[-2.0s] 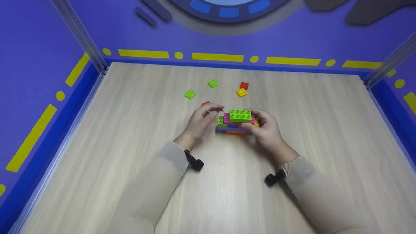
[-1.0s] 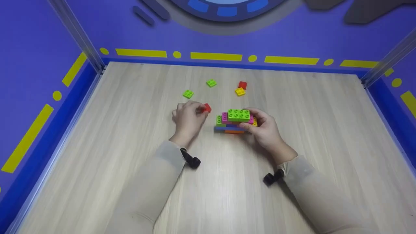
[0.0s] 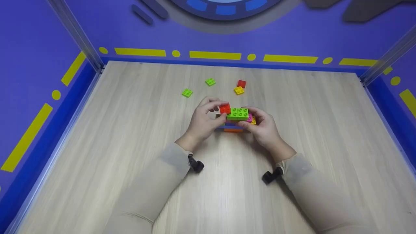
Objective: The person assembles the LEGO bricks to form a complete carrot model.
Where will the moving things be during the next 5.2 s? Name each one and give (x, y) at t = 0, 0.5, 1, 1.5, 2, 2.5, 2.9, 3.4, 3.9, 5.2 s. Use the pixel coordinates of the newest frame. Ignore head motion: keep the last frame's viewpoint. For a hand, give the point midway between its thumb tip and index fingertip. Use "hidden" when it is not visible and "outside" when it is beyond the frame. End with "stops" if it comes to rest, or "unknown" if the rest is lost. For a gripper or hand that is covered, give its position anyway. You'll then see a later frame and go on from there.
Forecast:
small yellow square LEGO plate: (239, 90) (239, 90) (239, 90) (239, 90) (239, 90) (239, 90) (239, 90) (242, 96) (246, 104) (247, 110)
right hand: (242, 118) (243, 118) (242, 118) (243, 117) (245, 114) (248, 94) (244, 96) (246, 101) (246, 108) (248, 114)

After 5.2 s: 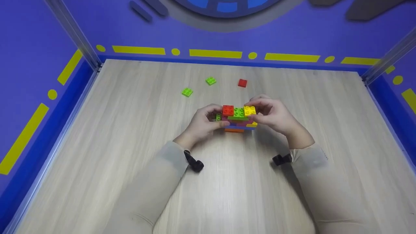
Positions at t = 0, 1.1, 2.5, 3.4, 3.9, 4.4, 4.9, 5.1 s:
small green square LEGO plate: (187, 92) (187, 92) (187, 92) (188, 92) (192, 97) (212, 95) (232, 99) (238, 103)
left hand: (231, 120) (230, 120) (228, 117) (191, 96) (194, 100) (214, 99) (233, 103) (238, 107)
right hand: (249, 114) (249, 115) (245, 122) stops

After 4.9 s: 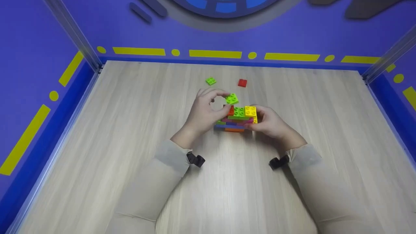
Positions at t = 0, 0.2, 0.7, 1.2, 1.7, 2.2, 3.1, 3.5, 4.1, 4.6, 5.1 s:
small green square LEGO plate: (231, 99) (237, 102) (239, 109) stops
small green square LEGO plate: (211, 81) (211, 81) (211, 81) (211, 81) (211, 81) (211, 81) (211, 81) (211, 80) (210, 84) (207, 86) (214, 94)
left hand: (233, 103) (237, 106) (240, 111) (242, 111) (242, 112) (242, 112) (211, 83) (211, 83) (211, 90) (211, 90) (217, 99)

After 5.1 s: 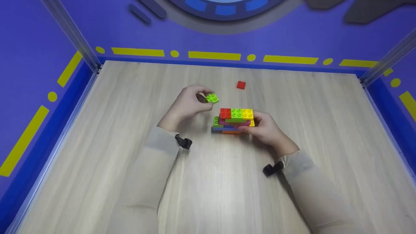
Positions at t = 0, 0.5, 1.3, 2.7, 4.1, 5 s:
small green square LEGO plate: (213, 98) (217, 111) (220, 111) stops
left hand: (215, 102) (219, 115) (228, 115) (229, 124) stops
right hand: (240, 124) (239, 124) (240, 124) (255, 115) (242, 88) (246, 92)

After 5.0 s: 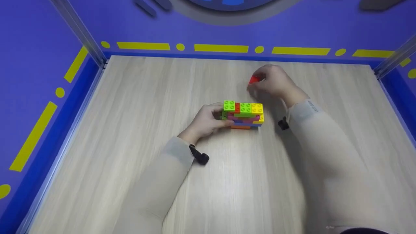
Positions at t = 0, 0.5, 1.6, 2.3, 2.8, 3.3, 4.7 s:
small red square LEGO plate: (254, 80) (266, 91) (264, 106) (263, 106) (263, 107) (263, 106) (263, 102)
left hand: (237, 119) (237, 118) (237, 118) (237, 118) (237, 118) (237, 118) (227, 117)
right hand: (254, 86) (266, 95) (264, 109) (263, 110) (262, 111) (262, 110) (260, 117)

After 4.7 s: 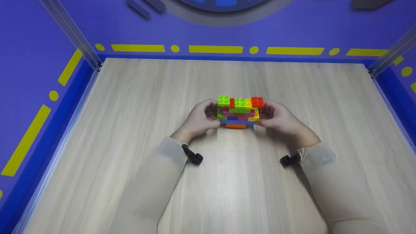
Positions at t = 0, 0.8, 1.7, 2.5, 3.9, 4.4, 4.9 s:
multicolored LEGO carrot model: (239, 113) (238, 106) (238, 103) (239, 103) (236, 104) stops
small red square LEGO plate: (232, 103) (230, 92) (229, 86) (229, 88) (227, 91) stops
small yellow square LEGO plate: (249, 103) (249, 92) (248, 88) (248, 88) (246, 90) stops
small green square LEGO plate: (240, 103) (239, 91) (239, 87) (239, 88) (236, 90) stops
small green square LEGO plate: (224, 101) (224, 88) (224, 84) (224, 85) (222, 88) stops
small red square LEGO plate: (257, 102) (254, 89) (253, 84) (252, 85) (249, 88) (248, 92) (248, 91)
left hand: (223, 117) (221, 110) stops
right hand: (256, 117) (255, 110) (257, 107) (258, 107) (256, 110) stops

